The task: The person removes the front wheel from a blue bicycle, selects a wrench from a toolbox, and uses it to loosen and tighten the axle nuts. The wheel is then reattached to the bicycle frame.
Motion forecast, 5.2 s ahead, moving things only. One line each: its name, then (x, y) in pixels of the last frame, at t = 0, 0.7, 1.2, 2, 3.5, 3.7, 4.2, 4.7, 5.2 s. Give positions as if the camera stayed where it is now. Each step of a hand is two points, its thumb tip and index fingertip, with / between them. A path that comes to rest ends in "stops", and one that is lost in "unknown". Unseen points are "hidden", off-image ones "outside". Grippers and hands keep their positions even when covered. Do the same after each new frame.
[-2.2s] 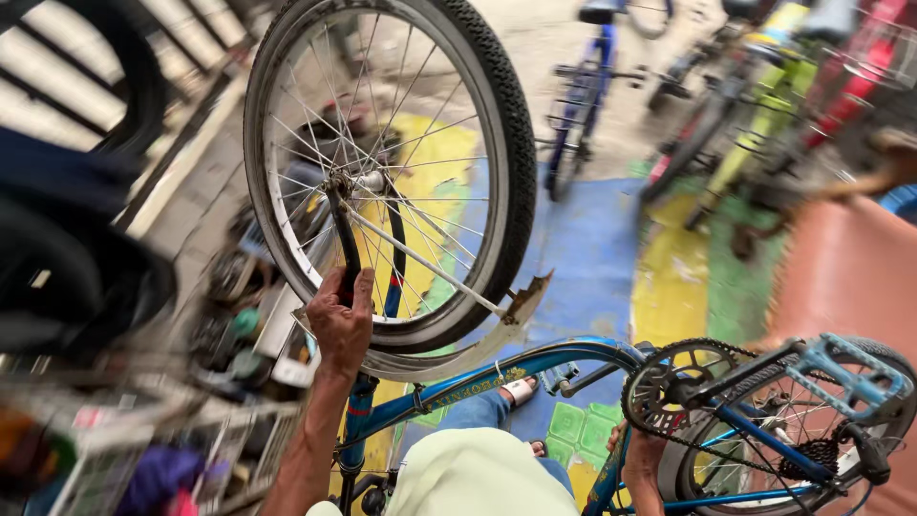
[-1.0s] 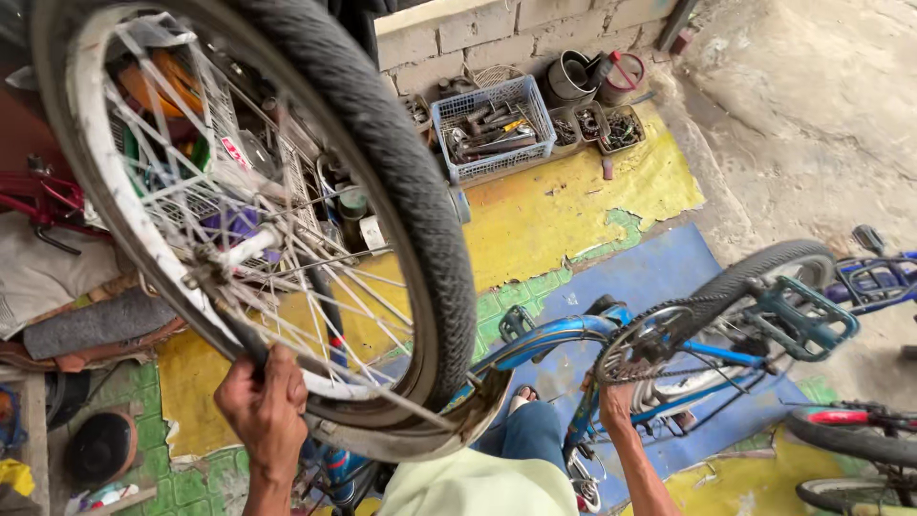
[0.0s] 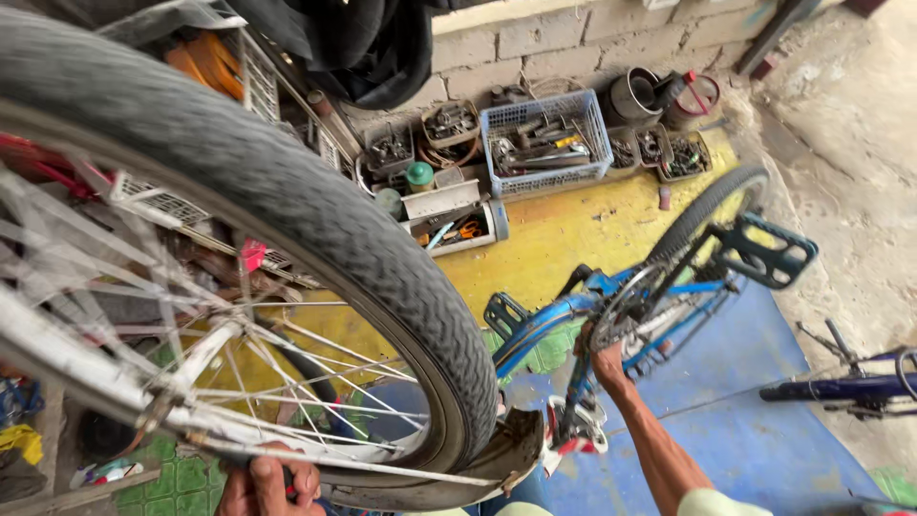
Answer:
blue bicycle: (545, 322) (574, 332) (609, 365) (515, 443) outside outside outside outside outside
left hand: (255, 464)/(291, 468) outside/(312, 513) outside outside outside outside outside outside outside
right hand: (584, 312)/(584, 325) (581, 324)/(582, 338) (610, 361)/(608, 375) (569, 378)/(575, 385) outside (529, 494)/(493, 426) (668, 418)/(642, 342) outside outside

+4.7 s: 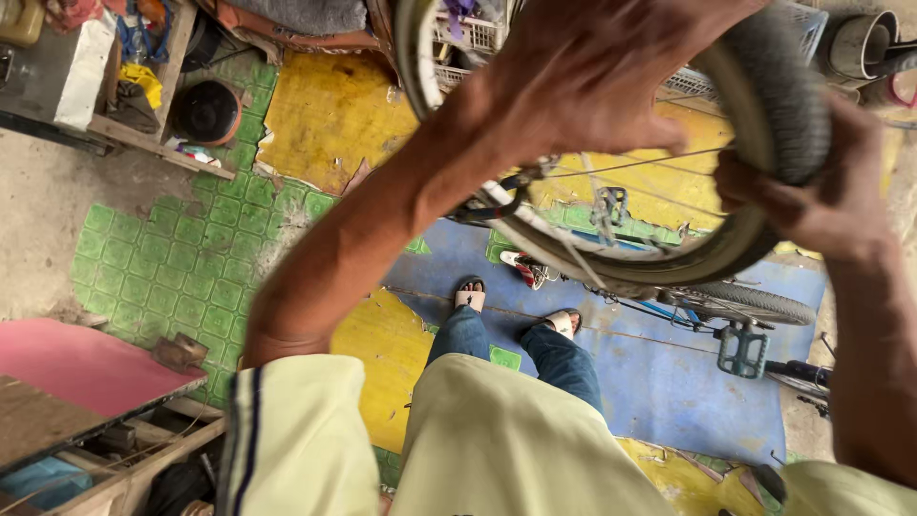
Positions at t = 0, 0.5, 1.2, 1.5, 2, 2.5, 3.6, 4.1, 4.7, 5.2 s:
blue bicycle: (602, 247) (504, 211) (531, 237) (516, 227) (478, 221) (482, 212) (459, 264) (465, 263) (463, 261) (463, 255)
left hand: (685, 153)/(712, 25) (454, 77)/(439, 83) (269, 102)/(233, 78) (228, 125)/(179, 96) (189, 145)/(174, 102) (206, 140)/(186, 101) (234, 258)/(221, 236) (233, 246)/(198, 185) (192, 236)/(177, 214) (192, 224)/(196, 194)
right hand: (728, 175)/(743, 121) (533, 224)/(547, 140) (718, 329)/(729, 289) (707, 310)/(706, 280) (717, 297)/(713, 284) (721, 289)/(724, 277) (720, 352)/(736, 326) (708, 353)/(732, 312) (692, 348)/(708, 311) (711, 344)/(715, 335)

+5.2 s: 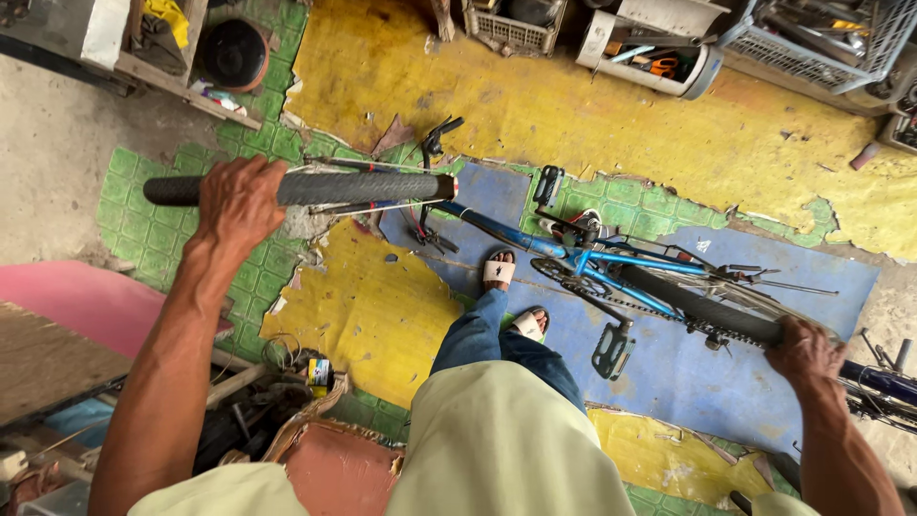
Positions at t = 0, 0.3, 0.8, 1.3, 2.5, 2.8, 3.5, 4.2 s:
blue bicycle: (530, 242) (529, 241) (533, 235) (532, 236) (532, 237) (514, 244) (419, 244) (408, 219)
left hand: (270, 199)/(276, 170) (276, 193)/(283, 177) (275, 173)/(284, 167) (254, 188)/(262, 175) (307, 207)/(297, 163) (279, 212)/(239, 152) (272, 195)/(242, 155) (259, 179)/(246, 153)
right hand: (764, 341)/(769, 332) (762, 341)/(774, 327) (743, 328)/(756, 313) (755, 321)/(755, 301) (759, 324)/(780, 274) (776, 321)/(823, 291) (477, 207)/(498, 177) (238, 130)/(260, 111)

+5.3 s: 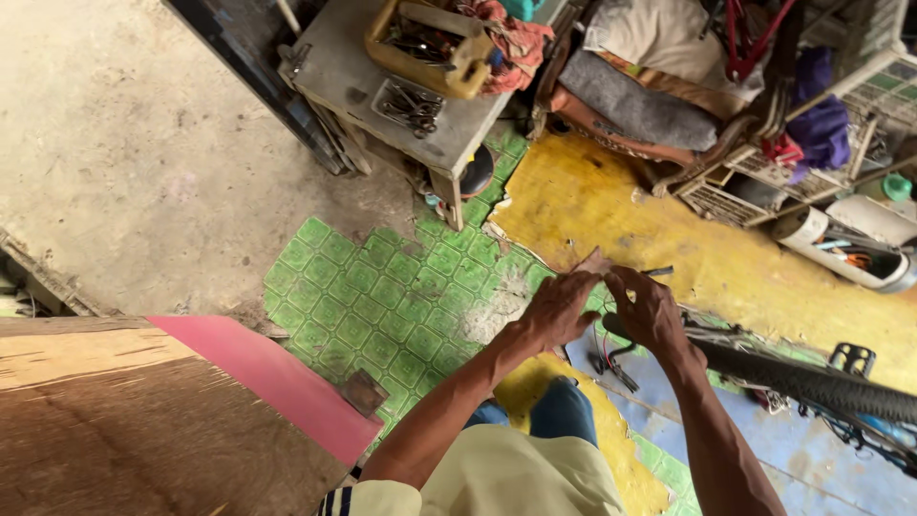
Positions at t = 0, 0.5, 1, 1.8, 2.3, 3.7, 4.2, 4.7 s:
silver wrench: hidden hidden hidden hidden hidden hidden (415, 122) (429, 88)
left hand: (600, 316)/(599, 277) (489, 209)/(472, 187) (444, 150)/(426, 135) (395, 140)/(393, 119) (386, 116)/(381, 108) (374, 118)/(378, 87) (379, 122)/(381, 93) (387, 106)/(385, 88)
right hand: (610, 277)/(613, 269) (507, 177)/(511, 167) (453, 126)/(456, 117) (413, 144)/(413, 132) (426, 165)/(428, 155) (427, 139)/(419, 120) (417, 131)/(422, 126) (451, 88)/(453, 90)

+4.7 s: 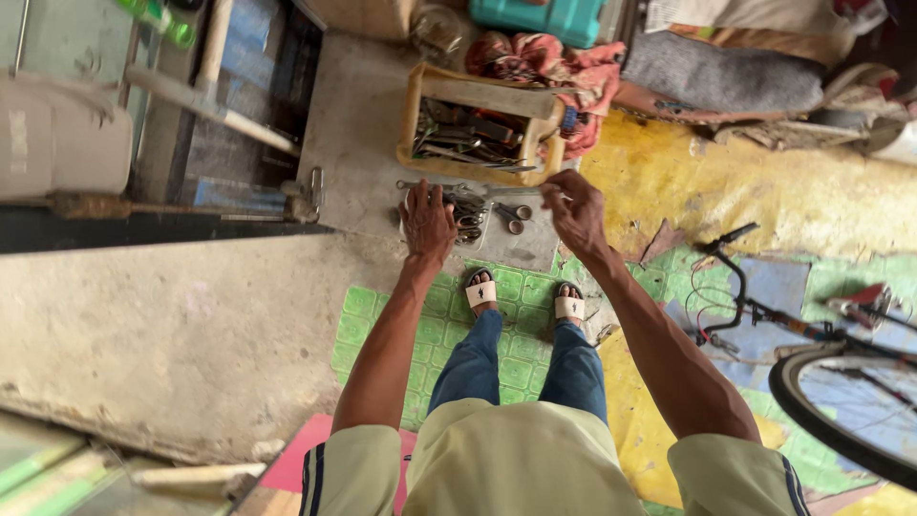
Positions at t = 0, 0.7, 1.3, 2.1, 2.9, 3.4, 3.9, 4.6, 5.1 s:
silver wrench: (516, 191) (726, 367) (889, 503) (892, 468) (892, 471) (838, 466) (714, 366) (547, 232) (522, 212)
left hand: (451, 204)/(438, 181) (788, 325)/(783, 303) outside outside outside outside (793, 361)/(763, 351) (515, 240)/(500, 240) (449, 186)/(430, 182)
right hand: (547, 187)/(546, 185) (811, 367)/(805, 351) (854, 436)/(855, 422) (853, 405)/(843, 393) (849, 410)/(864, 404) (795, 421)/(784, 408) (664, 361)/(653, 367) (542, 238)/(540, 237) (551, 171)/(546, 173)

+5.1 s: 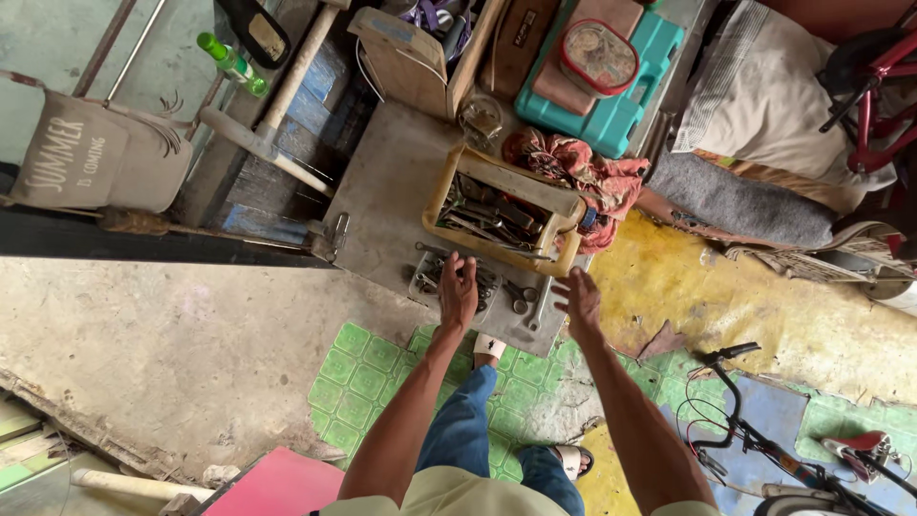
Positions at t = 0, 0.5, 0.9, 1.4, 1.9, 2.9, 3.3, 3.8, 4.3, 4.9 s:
red patterned rag: (590, 178) (590, 178) (579, 174) (695, 227) (608, 434) outside outside hidden hidden hidden
left hand: (473, 258)/(455, 248) (495, 249)/(469, 234) (518, 257)/(502, 242) (508, 245)/(494, 233) (592, 318)/(583, 293) outside/(767, 507) (739, 490)/(731, 456) (779, 433)/(765, 389) (594, 284)/(569, 259) (420, 300)/(405, 268)
right hand: (574, 263)/(568, 263) (612, 185)/(627, 164) (589, 194)/(581, 178) (730, 251)/(732, 250) (632, 459)/(628, 455) outside outside (760, 420)/(777, 406) (599, 277)/(607, 260) (480, 281)/(476, 267)

